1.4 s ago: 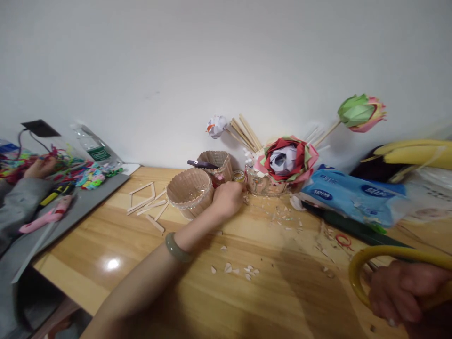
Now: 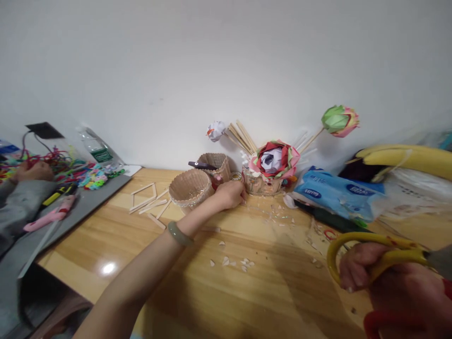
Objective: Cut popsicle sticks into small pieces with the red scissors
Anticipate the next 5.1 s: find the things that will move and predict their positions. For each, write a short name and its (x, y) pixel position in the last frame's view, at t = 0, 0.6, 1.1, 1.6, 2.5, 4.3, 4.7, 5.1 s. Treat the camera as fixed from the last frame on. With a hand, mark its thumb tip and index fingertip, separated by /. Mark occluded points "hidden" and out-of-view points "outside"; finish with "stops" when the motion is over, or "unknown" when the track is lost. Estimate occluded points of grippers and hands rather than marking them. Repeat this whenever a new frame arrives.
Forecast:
scissors with red and yellow handles: (424, 273) (445, 273) (437, 271) (381, 262) (391, 254) (395, 256) (418, 257) (410, 255)
small popsicle stick piece: hidden (254, 196) (288, 211) (312, 244) (320, 255) (312, 251) hidden hidden
left hand: (241, 201)/(245, 201) (250, 195)/(252, 196) (293, 216)/(288, 209) (317, 252)/(308, 236) (316, 251)/(319, 254) (313, 247)/(309, 249) (285, 250)/(293, 253) (288, 251)/(295, 256)
right hand: (404, 263)/(361, 268) (405, 264)/(359, 272) (387, 262)/(359, 275) (313, 257)/(318, 261) (321, 251)/(330, 257) (320, 246)/(328, 252) (338, 243)/(345, 248) (333, 244)/(339, 249)

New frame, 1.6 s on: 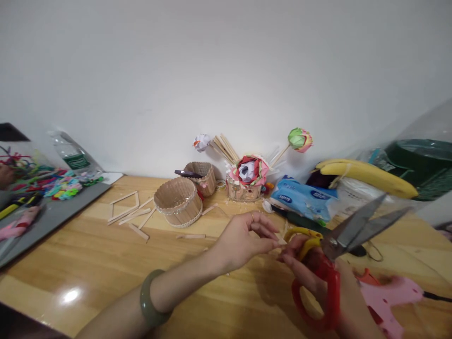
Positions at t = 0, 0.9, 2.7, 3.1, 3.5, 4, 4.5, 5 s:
scissors with red and yellow handles: (329, 250) (334, 244) (337, 245) (351, 244) (347, 243) (345, 243) (340, 240) (341, 241)
small popsicle stick piece: (282, 241) (287, 250) (281, 247) hidden hidden hidden hidden hidden
left hand: (284, 247)/(278, 234) (284, 246)/(286, 249) (282, 243)/(279, 245) (263, 250)/(269, 252) (265, 251)/(271, 255) (261, 250)/(266, 254) (223, 200)/(227, 202) (227, 200)/(230, 204)
right hand: (283, 252)/(287, 256) (288, 247)/(295, 251) (287, 242)/(294, 247) (300, 238)/(306, 243) (298, 239)/(302, 245) (297, 245)/(300, 248) (296, 240)/(300, 250) (296, 240)/(302, 248)

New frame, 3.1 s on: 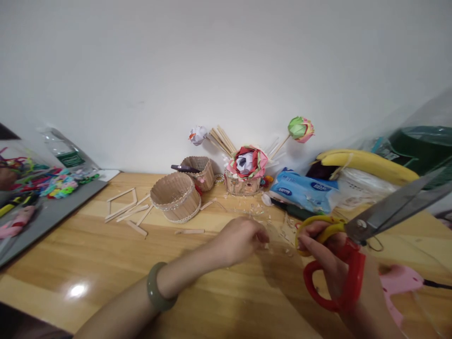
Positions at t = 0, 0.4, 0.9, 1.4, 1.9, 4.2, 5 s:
scissors with red and yellow handles: (355, 235) (350, 235) (348, 235) (343, 232) (343, 233) (401, 243) (404, 245)
left hand: (263, 243)/(269, 245) (266, 244)/(272, 248) (261, 244)/(266, 247) (222, 195)/(226, 196) (226, 194)/(230, 199) (263, 222)/(265, 223) unknown
right hand: (301, 231)/(308, 235) (299, 232)/(303, 237) (298, 237)/(301, 241) (297, 233)/(301, 242) (297, 232)/(303, 240) (320, 229)/(331, 233) (321, 229)/(329, 234)

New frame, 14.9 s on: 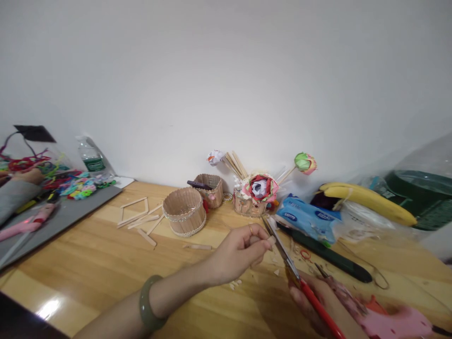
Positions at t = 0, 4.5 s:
left hand: (277, 240)/(266, 248) (273, 236)/(261, 238)
right hand: (282, 284)/(301, 308) (281, 288)/(278, 284)

